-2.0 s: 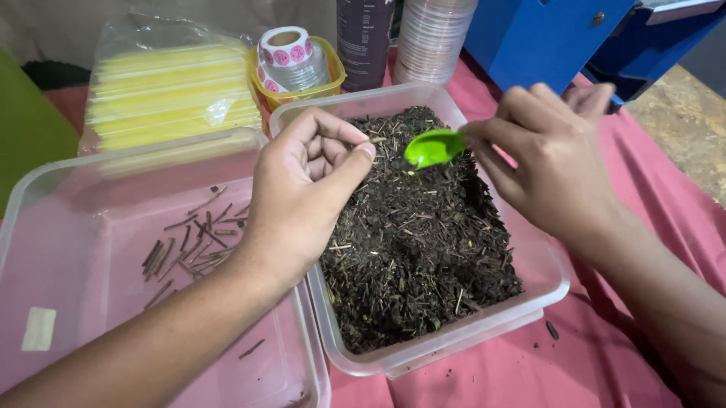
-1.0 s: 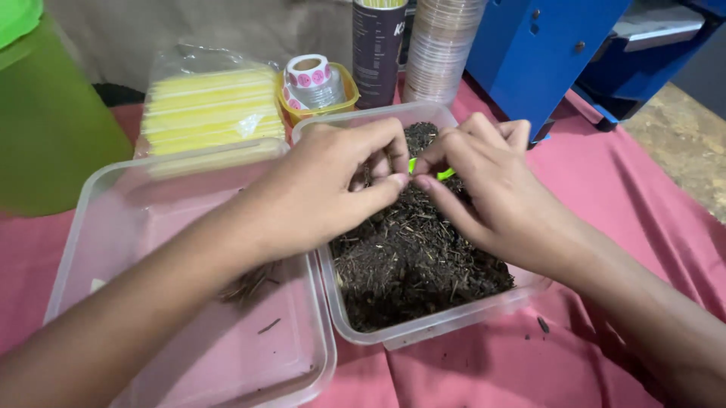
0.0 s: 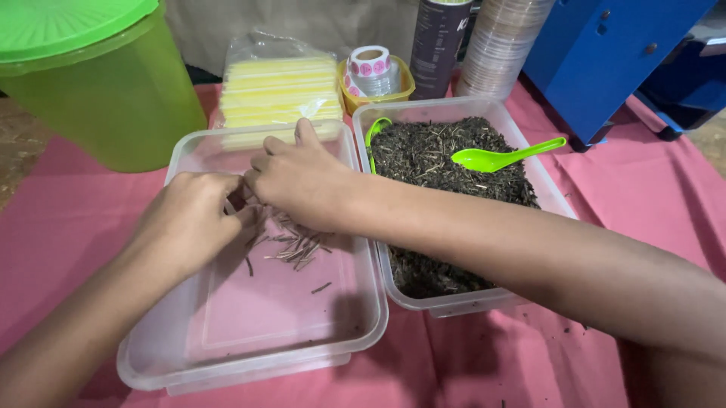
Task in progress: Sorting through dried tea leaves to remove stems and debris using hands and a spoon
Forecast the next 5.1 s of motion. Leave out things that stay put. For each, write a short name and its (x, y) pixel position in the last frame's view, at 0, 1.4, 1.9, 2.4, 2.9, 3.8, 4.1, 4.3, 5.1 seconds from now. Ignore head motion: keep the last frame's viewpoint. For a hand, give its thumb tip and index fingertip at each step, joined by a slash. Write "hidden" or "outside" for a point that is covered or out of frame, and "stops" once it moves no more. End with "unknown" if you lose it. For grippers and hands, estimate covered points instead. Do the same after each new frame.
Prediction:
green plastic soup spoon: (503, 158) (520, 134) (510, 149) (501, 170) (513, 135) (511, 168) (513, 161) (513, 168) (509, 140)
left hand: (253, 216)/(240, 214) (468, 172)/(475, 152) (424, 145)/(433, 138) (441, 162)/(446, 152) (432, 172)/(434, 162) (463, 184)/(456, 175) (473, 185)/(463, 168) (476, 191)/(479, 172) (462, 203)/(463, 200)
right hand: (280, 183)/(264, 183) (531, 146)/(530, 130) (527, 161)/(521, 154) (514, 179)/(509, 171) (532, 150)/(524, 133) (535, 172)/(524, 170) (533, 161)/(525, 159) (530, 169)/(524, 166) (529, 158)/(517, 135)

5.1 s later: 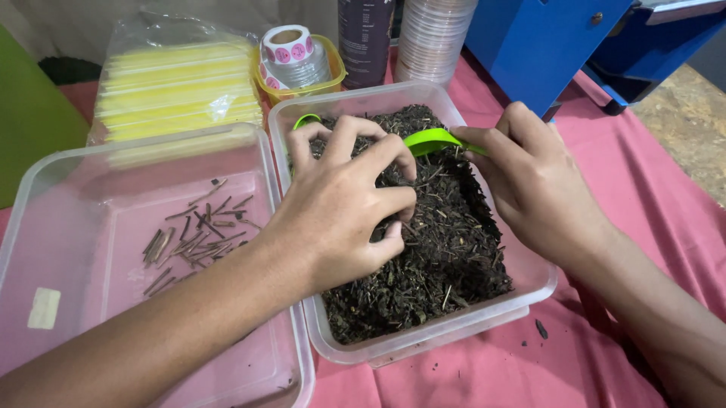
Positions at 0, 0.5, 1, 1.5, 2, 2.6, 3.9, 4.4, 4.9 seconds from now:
green plastic soup spoon: (445, 139) (446, 161) (433, 164) stops
thin brown tea stem: hidden (409, 173) (425, 186) (426, 189) (426, 190) (426, 189) (411, 157) (415, 160) (419, 173)
left hand: (395, 222)/(397, 218) (392, 186)/(394, 173) (412, 187)/(413, 180) (415, 191)/(410, 187) (413, 190)/(408, 187) (417, 192)/(408, 184) (399, 168)/(389, 170) (403, 169)/(393, 172) (406, 179)/(397, 174)
right hand: (470, 157)/(455, 131) (466, 163)/(456, 145) (436, 196)/(433, 172) (442, 191)/(434, 185) (434, 200)/(432, 190) (438, 202)/(437, 193) (458, 190)/(459, 152) (453, 203)/(459, 156) (445, 196)/(447, 162)

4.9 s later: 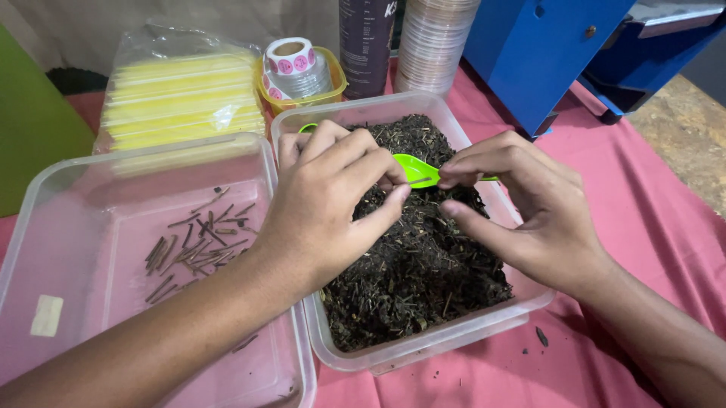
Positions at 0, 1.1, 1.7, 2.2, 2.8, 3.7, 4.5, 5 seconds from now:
thin brown tea stem: (417, 181) (430, 192) (429, 189) (424, 197) (426, 198) (417, 189) (418, 203) (417, 184)
left hand: (405, 188)/(396, 182) (421, 195)/(409, 188) (415, 191)/(404, 189) (423, 204)/(407, 193) (415, 196)/(400, 200) (415, 199)/(396, 199) (417, 204)/(392, 202) (418, 186)/(398, 186)
right hand: (443, 204)/(445, 171) (445, 197)/(445, 194) (447, 204)/(445, 195) (440, 208)/(439, 196) (441, 207)/(440, 198) (447, 222)/(428, 187) (444, 226)/(437, 198) (442, 214)/(434, 186)

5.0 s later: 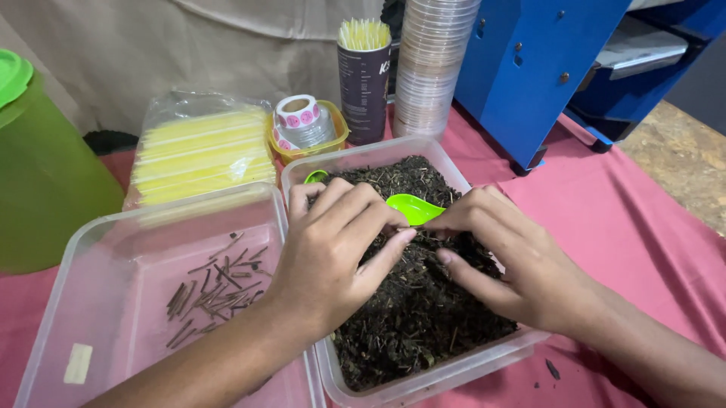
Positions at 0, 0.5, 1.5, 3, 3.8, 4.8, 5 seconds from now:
thin brown tea stem: (414, 228) (412, 225) (421, 224) (411, 228) (415, 239) (424, 239) (369, 254)
left hand: (414, 230)/(396, 231) (408, 228)/(399, 227) (410, 228)/(402, 231) (410, 231)/(395, 230) (412, 239)/(413, 237) (418, 242)/(417, 222) (417, 236)/(420, 231)
right hand: (439, 255)/(430, 228) (436, 265)/(422, 226) (441, 258)/(430, 216) (439, 278)/(415, 216) (431, 282)/(410, 229) (439, 262)/(432, 234) (431, 249)/(441, 240)

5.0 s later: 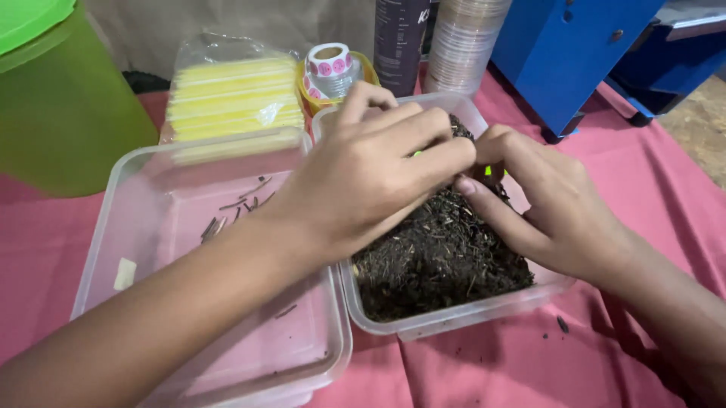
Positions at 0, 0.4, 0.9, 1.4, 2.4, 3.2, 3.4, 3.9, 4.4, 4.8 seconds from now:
green plastic soup spoon: (485, 170) (485, 170) (485, 170) (485, 170) (487, 127) (445, 137) (429, 131) (457, 147) (434, 136) (446, 131)
thin brown tea stem: (400, 186) (285, 204) hidden hidden (215, 184) stops
left hand: (456, 162)/(459, 158) (275, 223)/(276, 206) (208, 221)/(203, 196) (201, 186)/(208, 184) (394, 177)/(395, 159) (380, 168)/(387, 146) (381, 170)/(388, 152) stops
right hand: (462, 186)/(472, 178) (293, 217)/(283, 199) (246, 187)/(243, 164) (447, 153)/(461, 130) (496, 161)/(488, 138) (466, 159)/(435, 149) (471, 161)/(439, 144) (507, 159)/(476, 161) (465, 161)/(444, 146) (474, 158)/(457, 141)

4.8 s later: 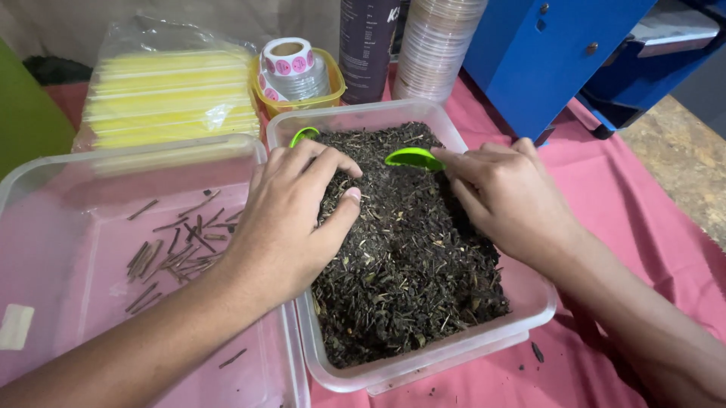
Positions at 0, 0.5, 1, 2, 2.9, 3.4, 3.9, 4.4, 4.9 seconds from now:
green plastic soup spoon: (429, 160) (436, 198) (416, 228) (442, 151) (411, 202) (413, 290) (426, 232) (399, 285) (417, 229)
left hand: (353, 196)/(358, 179) (354, 193)/(352, 158) (354, 192)/(354, 159) (356, 193)/(355, 162) (355, 184)/(356, 166) stops
right hand: (452, 177)/(433, 156) (442, 201)/(416, 190) (451, 219)/(420, 231) (468, 165)/(448, 136) (443, 211)/(422, 189) (446, 287)/(411, 274) (472, 202)/(418, 229) (428, 284)/(384, 263) (456, 233)/(423, 219)

